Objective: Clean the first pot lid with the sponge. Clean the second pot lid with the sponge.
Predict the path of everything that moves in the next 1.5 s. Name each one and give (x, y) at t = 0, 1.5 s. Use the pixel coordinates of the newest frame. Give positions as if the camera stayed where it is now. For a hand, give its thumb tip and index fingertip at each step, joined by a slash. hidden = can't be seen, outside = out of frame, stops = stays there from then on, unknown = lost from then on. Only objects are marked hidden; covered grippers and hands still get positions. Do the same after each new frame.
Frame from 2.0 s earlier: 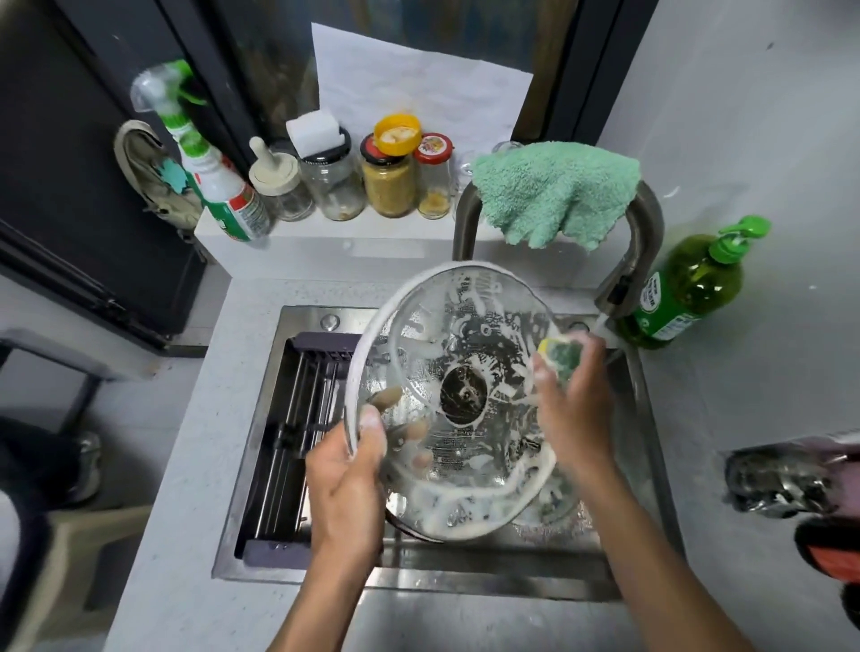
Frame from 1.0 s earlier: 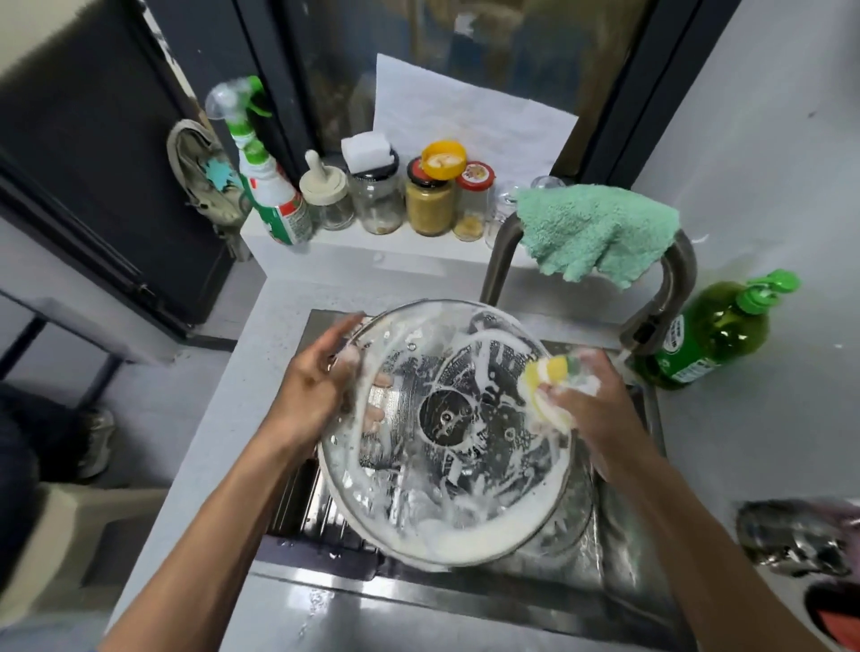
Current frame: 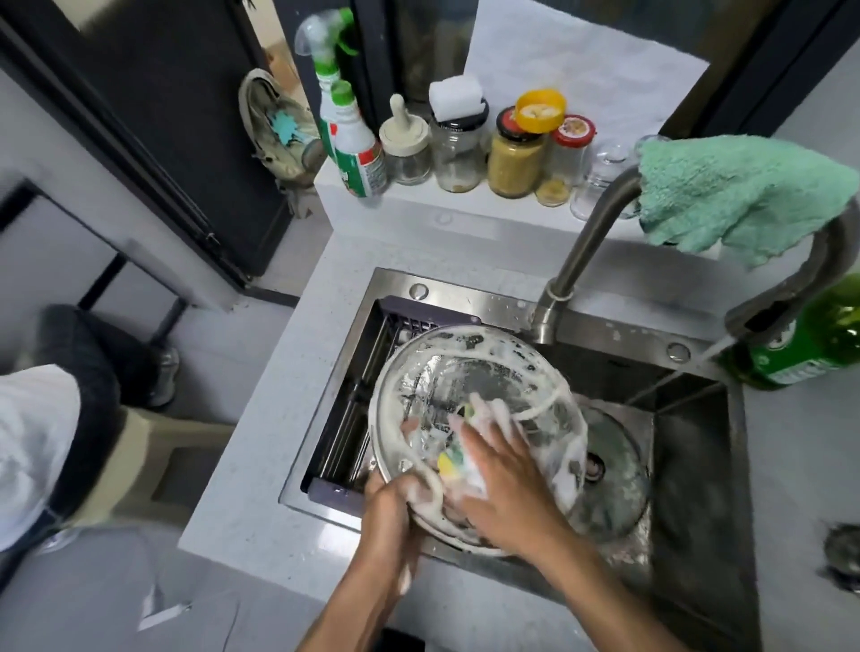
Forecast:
large glass pot lid with wide steel rim: (477, 433) (393, 386)
yellow and green sponge: (464, 450) (536, 470)
left hand: (434, 501)/(429, 461) (401, 466)/(403, 463)
right hand: (449, 485)/(455, 404) (527, 498)/(525, 457)

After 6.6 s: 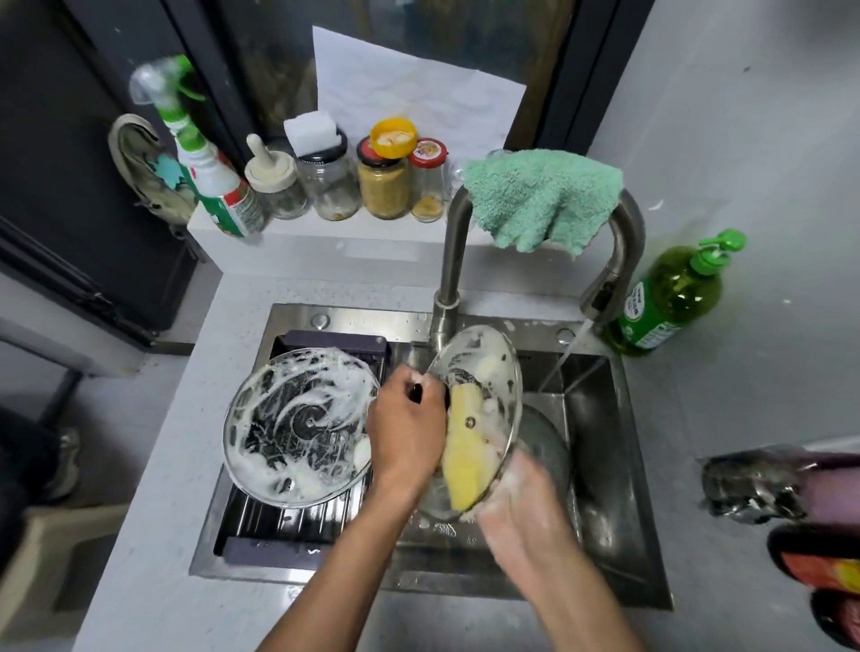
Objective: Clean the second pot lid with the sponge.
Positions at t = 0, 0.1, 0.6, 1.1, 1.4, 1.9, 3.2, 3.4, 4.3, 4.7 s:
small glass pot lid with black knob: (469, 419) (462, 428) (470, 451) (440, 415) (467, 412) (469, 417) (450, 390) (456, 397) (465, 408) (461, 409)
yellow and green sponge: (469, 446) (488, 442) (529, 443) (538, 365) (519, 309) (507, 336) (537, 381) (537, 354) (403, 400) (534, 419)
left hand: (425, 375)/(432, 391) (425, 378)/(429, 390) (394, 397)/(401, 394) (373, 400)/(404, 369) (428, 401)/(455, 369) (446, 396)/(467, 372) (367, 369)/(397, 345) (372, 376)/(402, 351) (389, 404)/(424, 399) (425, 445)/(440, 455)
right hand: (492, 431)/(463, 414) (520, 412)/(476, 410) (517, 461)/(506, 436) (537, 370)/(537, 326) (502, 343)/(499, 268) (463, 381)/(475, 313) (529, 414)/(526, 384) (527, 389)/(517, 361) (422, 477)/(392, 426) (547, 409)/(539, 390)

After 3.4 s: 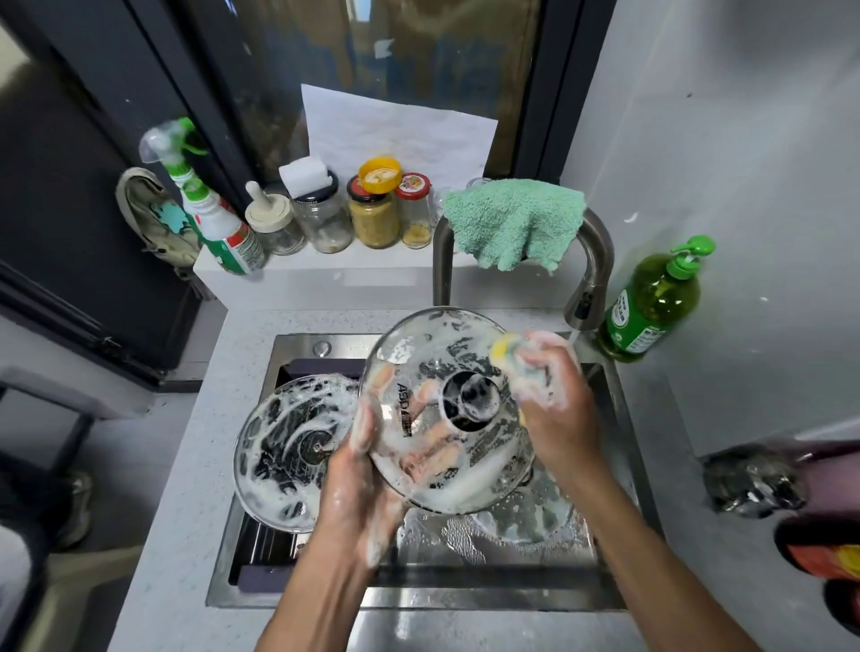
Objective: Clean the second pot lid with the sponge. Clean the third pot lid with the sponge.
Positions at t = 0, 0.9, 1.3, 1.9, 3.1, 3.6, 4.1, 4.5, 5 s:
small glass pot lid with black knob: (450, 410) (461, 420) (454, 421) (458, 432) (475, 438) (444, 441) (315, 446) (318, 440) (318, 440)
large glass pot lid with steel knob: (519, 495) (519, 495) (519, 495) (519, 495) (519, 495) (519, 495) (519, 495) (519, 495) (496, 429)
yellow and green sponge: (521, 364) (400, 415) (527, 426) (513, 431) (416, 400) (462, 418) (447, 488) (515, 502) (513, 466)
left hand: (369, 394)/(395, 370) (388, 421)/(420, 414) (421, 455)/(436, 464) (425, 524)/(377, 413) (402, 451)/(403, 424) (368, 433)/(406, 441) (296, 467)/(301, 470) (338, 500)/(346, 487) (427, 503)/(437, 500)
right hand: (516, 398)/(503, 371) (422, 488)/(390, 440) (537, 416)/(530, 399) (508, 460)/(508, 453) (438, 447)/(426, 366) (457, 462)/(450, 389) (452, 504)/(439, 466) (510, 517)/(507, 483) (517, 487)/(510, 445)

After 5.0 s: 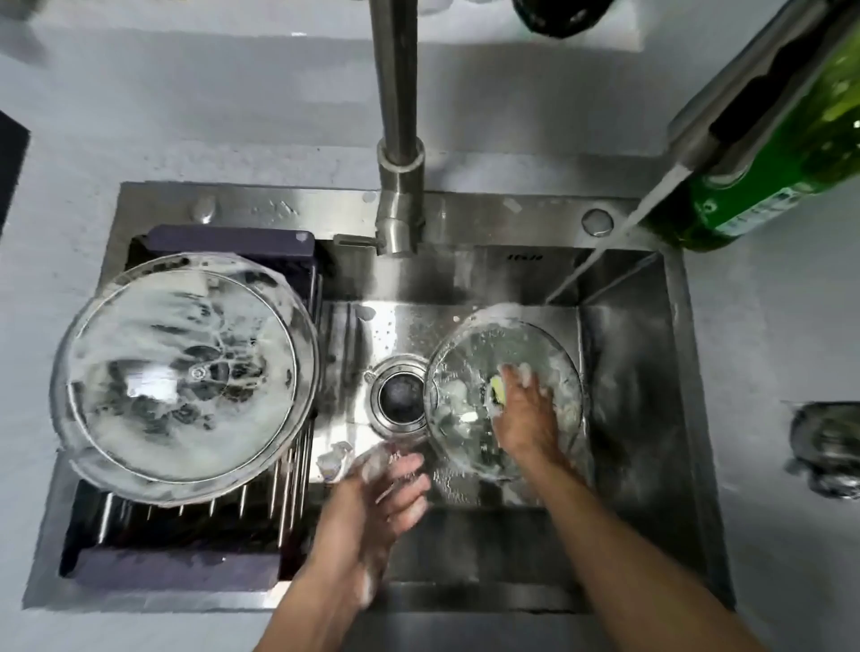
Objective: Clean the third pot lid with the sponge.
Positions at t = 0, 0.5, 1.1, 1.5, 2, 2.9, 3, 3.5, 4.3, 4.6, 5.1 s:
large glass pot lid with steel knob: (504, 397) (493, 412) (503, 428) (459, 518) (490, 552) (486, 510) (469, 483) (435, 463) (395, 394) (399, 381) (406, 395)
yellow and green sponge: (504, 390) (518, 408) (500, 255) (586, 316) (491, 382) (428, 203) (524, 195) (329, 190) (464, 480) (461, 470) (606, 317)
left hand: (377, 452)/(394, 445) (430, 429)/(431, 430) (300, 389)/(398, 345) (244, 413)/(341, 379) (296, 447)/(393, 398) (223, 395)/(302, 322) (224, 401)/(306, 315) (191, 373)/(294, 299) (81, 380)/(193, 312) (103, 370)/(206, 311) (84, 379)/(206, 307)
right hand: (506, 416)/(503, 361) (498, 431)/(497, 383) (467, 282)/(480, 149) (540, 348)/(572, 224) (403, 356)/(456, 198) (487, 286)/(477, 86) (507, 270)/(503, 51) (399, 332)/(388, 93) (512, 551)/(521, 454) (497, 557)/(513, 454) (602, 381)/(640, 255)

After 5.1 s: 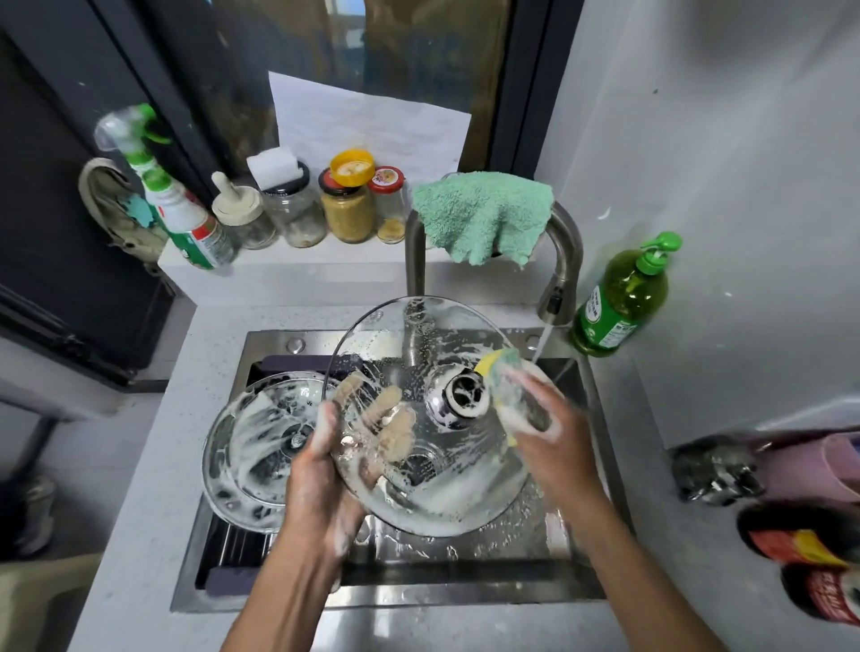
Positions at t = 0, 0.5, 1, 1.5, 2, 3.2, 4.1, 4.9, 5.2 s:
large glass pot lid with steel knob: (429, 415) (440, 434) (437, 441) (440, 437) (435, 420) (425, 452) (446, 462) (453, 449) (460, 451)
yellow and green sponge: (505, 387) (478, 354) (419, 366) (395, 402) (513, 410) (514, 425) (409, 400) (424, 370) (444, 363)
left hand: (330, 408)/(356, 387) (350, 416)/(379, 399) (361, 412)/(391, 402) (375, 412)/(400, 403) (385, 430)/(406, 423) (370, 499)/(358, 439) (382, 506)/(374, 463) (365, 456)/(371, 432) (367, 452)/(376, 431)
right hand: (510, 416)/(511, 362) (482, 379)/(471, 326) (452, 370)/(461, 319) (404, 444)/(398, 385) (504, 413)/(512, 380) (497, 434)/(510, 407) (425, 452)/(395, 384) (426, 418)/(413, 348) (428, 424)/(416, 353)

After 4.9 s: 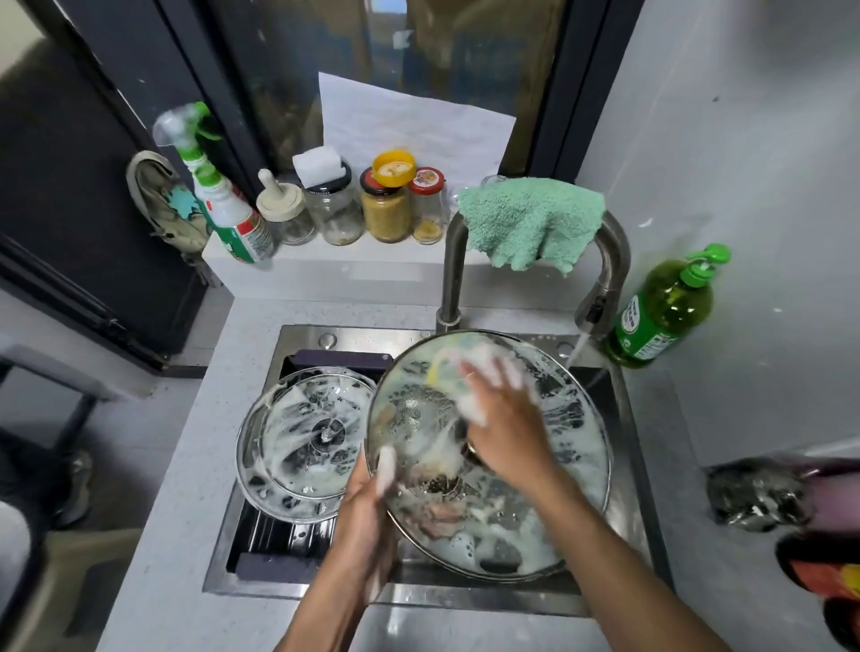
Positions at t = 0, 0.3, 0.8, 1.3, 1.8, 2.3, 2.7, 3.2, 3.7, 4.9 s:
large glass pot lid with steel knob: (488, 454) (494, 457) (491, 441) (504, 460) (480, 447) (493, 444) (477, 432) (482, 457) (462, 441) (432, 392)
yellow and green sponge: (460, 372) (480, 367) (471, 400) (518, 409) (449, 458) (438, 382) (434, 430) (500, 374) (553, 410) (533, 434)
left hand: (401, 456)/(405, 431) (403, 452)/(410, 431) (405, 448)/(402, 423) (407, 458)/(410, 435) (402, 451)/(394, 421) (411, 456)/(414, 421) (407, 448)/(407, 418) (391, 446)/(397, 425) (380, 442)/(384, 415) (382, 459)/(359, 429)
right hand: (459, 421)/(450, 351) (461, 427)/(453, 356) (482, 450)/(456, 384) (513, 475)/(488, 400) (467, 506)/(439, 431) (445, 461)/(426, 387) (448, 458)/(428, 390) (501, 418)/(487, 358) (539, 447)/(550, 392) (509, 436)/(485, 426)

